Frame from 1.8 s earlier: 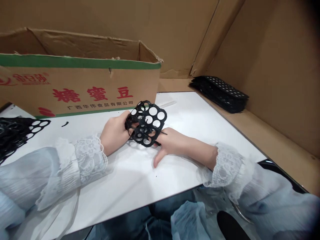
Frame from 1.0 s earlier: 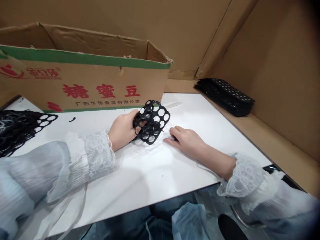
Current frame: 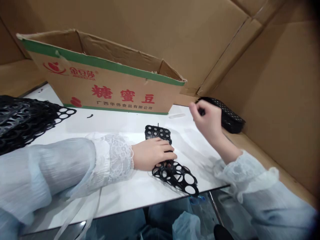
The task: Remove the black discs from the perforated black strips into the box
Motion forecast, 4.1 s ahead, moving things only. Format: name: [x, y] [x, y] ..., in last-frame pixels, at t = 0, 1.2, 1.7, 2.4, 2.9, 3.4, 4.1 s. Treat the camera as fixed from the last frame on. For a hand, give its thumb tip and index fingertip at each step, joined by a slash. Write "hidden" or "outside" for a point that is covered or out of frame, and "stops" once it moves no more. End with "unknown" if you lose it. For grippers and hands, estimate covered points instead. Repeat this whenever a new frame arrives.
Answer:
black perforated strip: [167, 162] [168, 162] [171, 166] [166, 143] [167, 146] [163, 151] [164, 154]
left hand: [162, 162]/[176, 159] [164, 160]/[175, 155] [165, 143]/[161, 145] [153, 133]/[159, 129] [154, 129]/[163, 124] [156, 130]/[159, 130] [160, 132]/[158, 131]
right hand: [191, 105]/[195, 116] [152, 57]/[155, 69] [159, 142]/[153, 135] [169, 130]/[167, 130] [168, 124]/[164, 131] [165, 131]/[158, 135] [163, 132]/[154, 130]

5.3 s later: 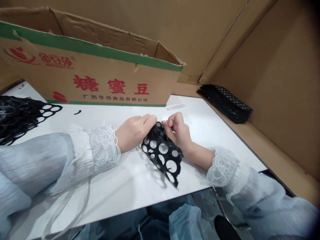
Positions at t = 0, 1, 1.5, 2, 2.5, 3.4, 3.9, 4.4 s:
black perforated strip: [162, 151] [163, 152] [153, 155] [156, 153] [150, 155] [152, 156] [152, 155] [149, 155]
right hand: [162, 124]/[167, 124] [167, 116]/[163, 124] [160, 129]/[162, 129] [166, 119]/[164, 128] [160, 131]/[163, 128] [162, 123]/[165, 127] [162, 122]/[166, 124] [159, 128]/[164, 131]

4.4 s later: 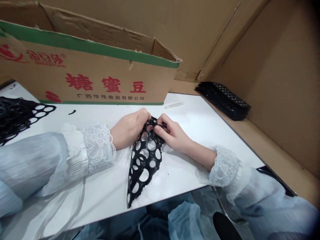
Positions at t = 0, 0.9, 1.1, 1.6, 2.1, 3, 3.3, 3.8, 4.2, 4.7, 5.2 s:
black perforated strip: [146, 155] [153, 158] [152, 152] [142, 126] [158, 136] [158, 142] [156, 140] [157, 143] [158, 142] [157, 142] [162, 141]
second handful of black discs: [164, 125] [182, 110] [174, 115] hidden hidden hidden hidden hidden hidden hidden hidden
left hand: [149, 127]/[149, 125] [151, 133]/[146, 130] [149, 124]/[145, 128] [141, 119]/[144, 113] [147, 119]/[148, 109] [147, 129]/[151, 121] [145, 126]/[149, 121] [146, 127]/[150, 122] [143, 130]/[150, 123] [141, 127]/[150, 119] [145, 129]/[151, 126]
right hand: [155, 127]/[161, 129] [178, 107]/[177, 112] [168, 113]/[166, 118] [161, 123]/[160, 127] [167, 122]/[165, 119] [165, 122]/[167, 125] [160, 129]/[167, 124] [164, 123]/[167, 123] [162, 126]/[167, 125] [164, 131]/[164, 129] [164, 124]/[159, 122]

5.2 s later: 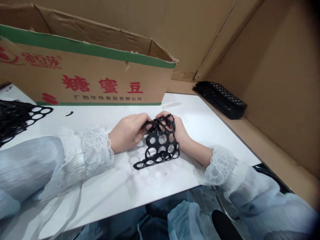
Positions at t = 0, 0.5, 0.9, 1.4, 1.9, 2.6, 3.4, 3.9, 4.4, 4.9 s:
black perforated strip: [160, 141] [157, 140] [157, 154] [140, 162] [147, 159] [137, 165] [134, 159] [145, 150] [136, 162] [132, 167]
second handful of black discs: hidden hidden hidden hidden [171, 120] [168, 126] [165, 131] [172, 123] [172, 119] [162, 132]
left hand: [142, 129]/[149, 127] [140, 125]/[146, 117] [142, 126]/[153, 120] [142, 128]/[146, 123] [148, 125]/[147, 125] [148, 138]/[152, 131] [146, 133]/[146, 124] [149, 128]/[148, 121] [151, 137]/[154, 124] [145, 133]/[149, 129]
right hand: [161, 125]/[157, 122] [163, 120]/[160, 119] [158, 120]/[156, 123] [153, 126]/[152, 128] [159, 117]/[164, 120] [159, 116]/[158, 126] [152, 132]/[152, 127] [166, 115]/[170, 118] [165, 114]/[163, 114] [153, 130]/[151, 128]

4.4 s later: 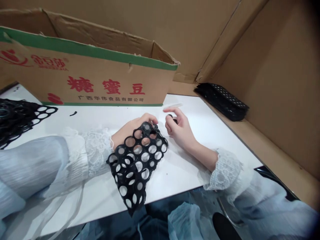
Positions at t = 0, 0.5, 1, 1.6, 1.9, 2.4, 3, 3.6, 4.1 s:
black perforated strip: [137, 162] [133, 167] [145, 157] [133, 166] [133, 160] [132, 158] [133, 159] [133, 164] [136, 155]
second handful of black discs: [173, 120] [163, 133] [164, 132] [164, 132] [164, 129] [168, 133] [165, 134] [163, 141] [161, 138]
left hand: [152, 138]/[155, 125] [146, 134]/[150, 130] [148, 128]/[150, 122] [150, 138]/[149, 135] [147, 136]/[148, 128] [147, 134]/[142, 134] [151, 138]/[148, 136] [148, 139]/[145, 140] [153, 140]/[147, 139]
right hand: [166, 115]/[164, 115] [154, 131]/[152, 129] [183, 106]/[183, 113] [154, 130]/[159, 137] [157, 129]/[156, 130] [156, 132]/[162, 135] [154, 137]/[160, 135] [154, 151]/[160, 142] [156, 145]/[157, 138]

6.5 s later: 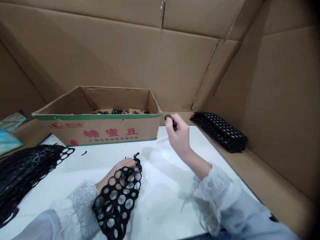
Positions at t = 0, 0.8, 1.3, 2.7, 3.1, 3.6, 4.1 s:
black perforated strip: hidden [117, 194] [117, 195] [127, 170] [125, 166] [127, 164] [128, 165]
right hand: [167, 120]/[164, 125] [131, 120]/[129, 119] [128, 187]/[127, 174] [147, 160]/[145, 163] [147, 157]/[146, 161] stops

